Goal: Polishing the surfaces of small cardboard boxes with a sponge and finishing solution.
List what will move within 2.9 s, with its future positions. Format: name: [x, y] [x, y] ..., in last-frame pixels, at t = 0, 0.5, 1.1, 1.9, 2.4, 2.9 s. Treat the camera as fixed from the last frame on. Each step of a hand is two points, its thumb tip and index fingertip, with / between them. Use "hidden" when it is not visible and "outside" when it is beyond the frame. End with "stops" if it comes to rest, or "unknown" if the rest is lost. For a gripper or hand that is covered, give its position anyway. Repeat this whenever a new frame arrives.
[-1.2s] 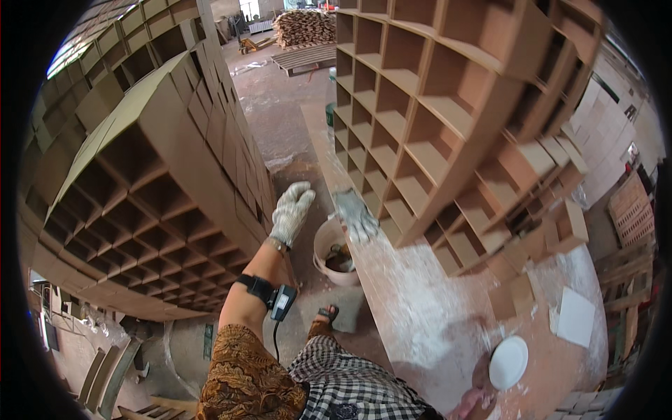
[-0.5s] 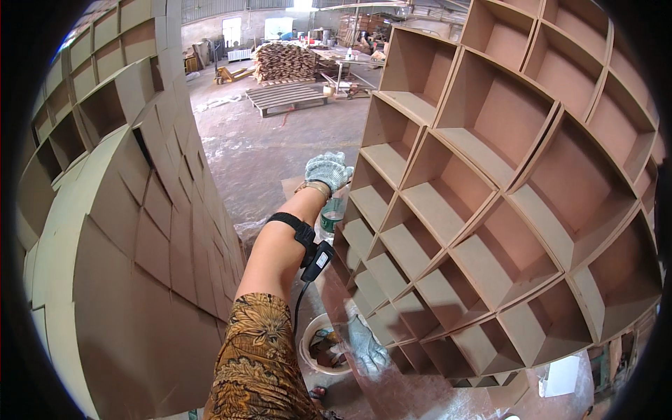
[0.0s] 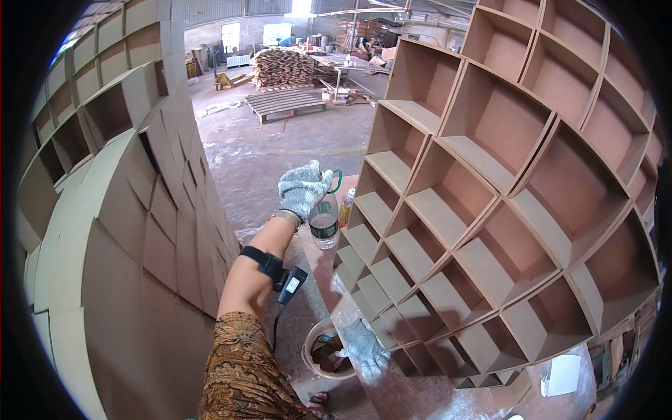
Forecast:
clear plastic water bottle with green label and handle: [323, 215] [324, 336] outside outside outside outside
left hand: [333, 174]/[316, 176] [386, 302]/[345, 289] unknown

